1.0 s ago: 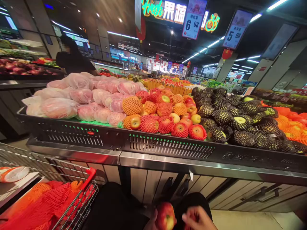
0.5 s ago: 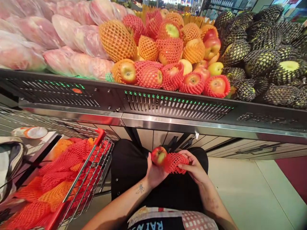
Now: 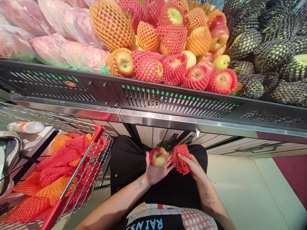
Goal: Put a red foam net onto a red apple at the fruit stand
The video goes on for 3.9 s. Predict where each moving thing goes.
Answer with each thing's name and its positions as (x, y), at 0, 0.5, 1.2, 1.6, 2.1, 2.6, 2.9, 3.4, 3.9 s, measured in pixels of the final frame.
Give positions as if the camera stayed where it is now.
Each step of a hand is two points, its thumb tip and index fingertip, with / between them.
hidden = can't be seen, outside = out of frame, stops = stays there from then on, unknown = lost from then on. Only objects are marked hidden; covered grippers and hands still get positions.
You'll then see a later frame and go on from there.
red apple: (158, 157) (157, 160) (160, 159) (165, 160) (165, 161) (173, 170) (174, 172) (168, 163) (173, 163)
red foam net: (181, 159) (180, 160) (180, 158) (176, 160) (170, 162) (176, 172) (177, 174) (169, 163) (173, 162)
left hand: (148, 150)/(167, 153) (148, 150)/(166, 155) (151, 152)/(169, 154) (156, 156)/(174, 156) (166, 164)/(168, 153) (165, 169)/(174, 160) (168, 174)/(175, 161) (159, 156)/(173, 155) (167, 156)/(170, 155)
right hand: (179, 155)/(176, 154) (184, 153)/(182, 151) (181, 157)/(180, 157) (180, 163)/(176, 164) (171, 170)/(174, 170) (191, 150)/(186, 156) (178, 159)/(178, 160) (179, 163)/(178, 150) (170, 173)/(172, 154)

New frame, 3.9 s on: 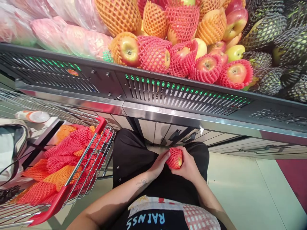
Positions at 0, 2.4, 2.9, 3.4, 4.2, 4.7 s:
red apple: (175, 158) (261, 50) stops
red foam net: (175, 158) (261, 49) stops
red foam net: hidden hidden hidden (169, 149) (174, 154) (175, 160)
right hand: (172, 168)/(175, 149) (249, 72)/(304, 32) (249, 141)/(256, 139) (172, 156)/(173, 141) (182, 153)/(182, 147) (184, 168)/(176, 146)

